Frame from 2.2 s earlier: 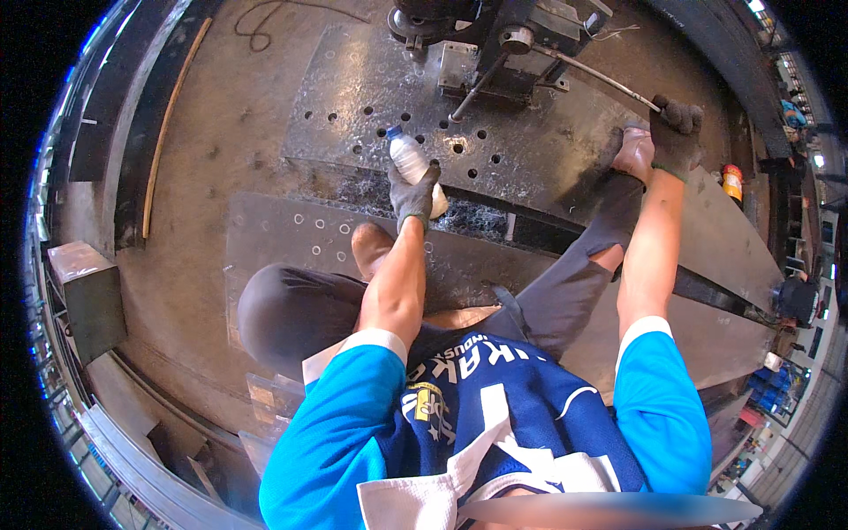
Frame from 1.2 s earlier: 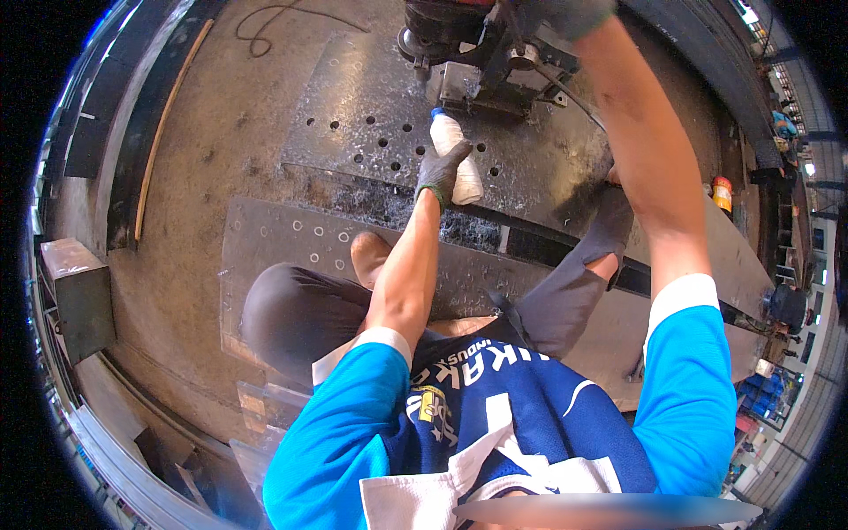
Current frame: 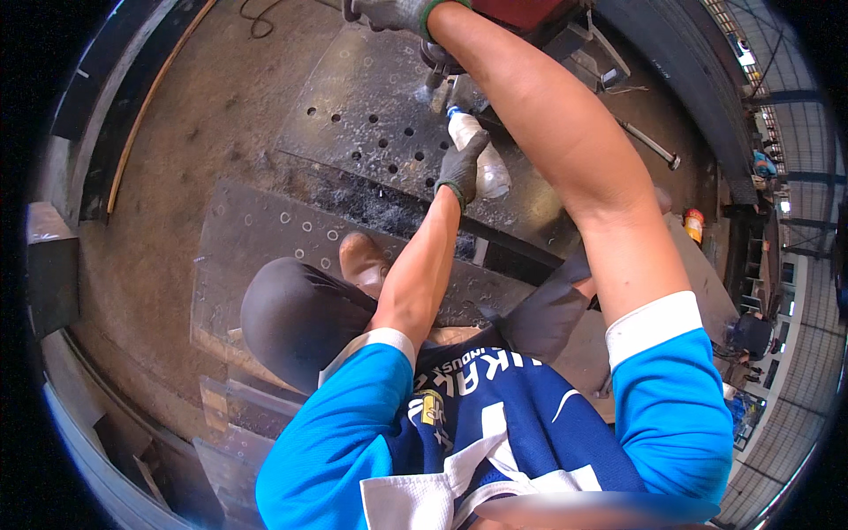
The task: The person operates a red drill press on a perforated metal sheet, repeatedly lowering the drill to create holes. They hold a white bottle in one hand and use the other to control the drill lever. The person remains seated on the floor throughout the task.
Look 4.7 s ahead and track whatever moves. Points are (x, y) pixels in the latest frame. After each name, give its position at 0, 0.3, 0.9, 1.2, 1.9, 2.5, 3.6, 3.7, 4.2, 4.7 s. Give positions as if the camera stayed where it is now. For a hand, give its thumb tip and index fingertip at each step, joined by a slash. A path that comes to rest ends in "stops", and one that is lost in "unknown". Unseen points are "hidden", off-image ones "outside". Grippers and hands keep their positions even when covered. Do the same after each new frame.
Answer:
white plastic bottle with blue cap: (478, 152) (481, 152) (481, 145) (481, 149) (479, 135) (486, 136) (494, 164) (494, 164) (493, 155) (497, 152)
metal drill press feed lever: (643, 138) (643, 137) (643, 135) (646, 137) (523, 23) (533, 73) (525, 71) (528, 70) (531, 71) (539, 72)
left hand: (481, 135)/(477, 142) (482, 131)/(482, 140) (486, 126)/(481, 132) (487, 130)/(484, 138) (494, 132)/(474, 123) (497, 131)/(485, 118) outside outside outside (444, 7)/outside
right hand: (361, 7)/(353, 9) (364, 6)/(358, 9) (366, 4)/(357, 10) (367, 4)/(356, 9) (544, 82)/(535, 71) (501, 157)/(472, 154) (487, 171)/(479, 165) (488, 171)/(479, 164) (498, 161)/(483, 155) (501, 152)/(490, 155)

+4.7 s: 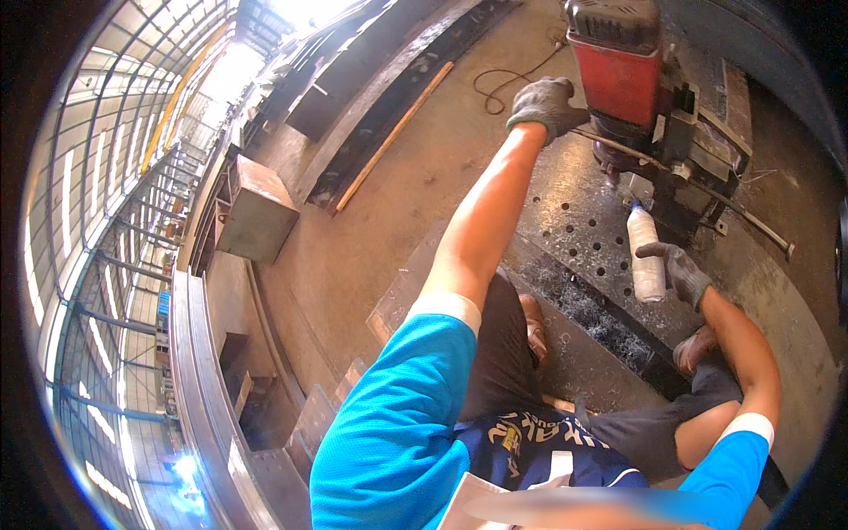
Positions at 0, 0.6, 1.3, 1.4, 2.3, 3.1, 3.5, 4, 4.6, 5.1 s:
right hand: (646, 251)/(640, 254) (645, 250)/(640, 253) (646, 239)/(637, 242) (652, 233)/(637, 239) (640, 254)/(636, 254) (640, 250)/(638, 256) (636, 252)/(633, 253) (638, 238)/(635, 243) (635, 247)/(636, 250) (638, 237)/(626, 239)

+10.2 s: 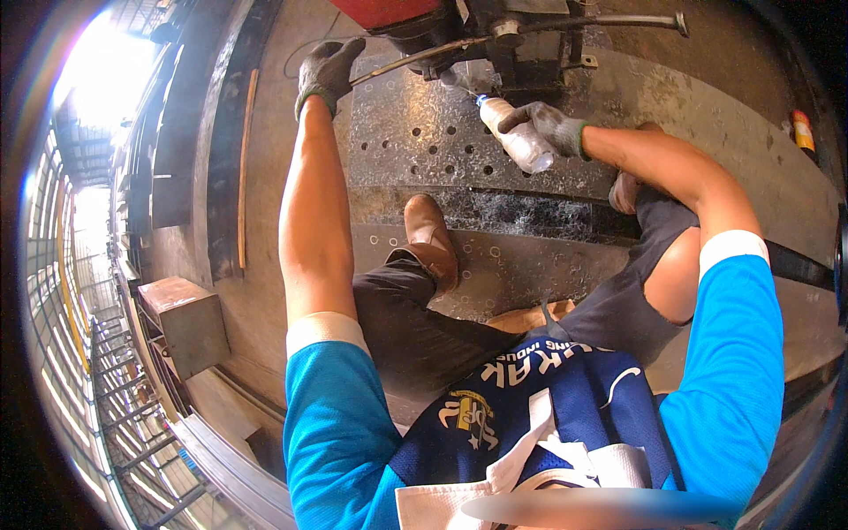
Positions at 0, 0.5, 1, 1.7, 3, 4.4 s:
white plastic bottle with blue cap: (517, 135) (504, 122) (511, 131) (516, 135) (515, 135) (493, 152)

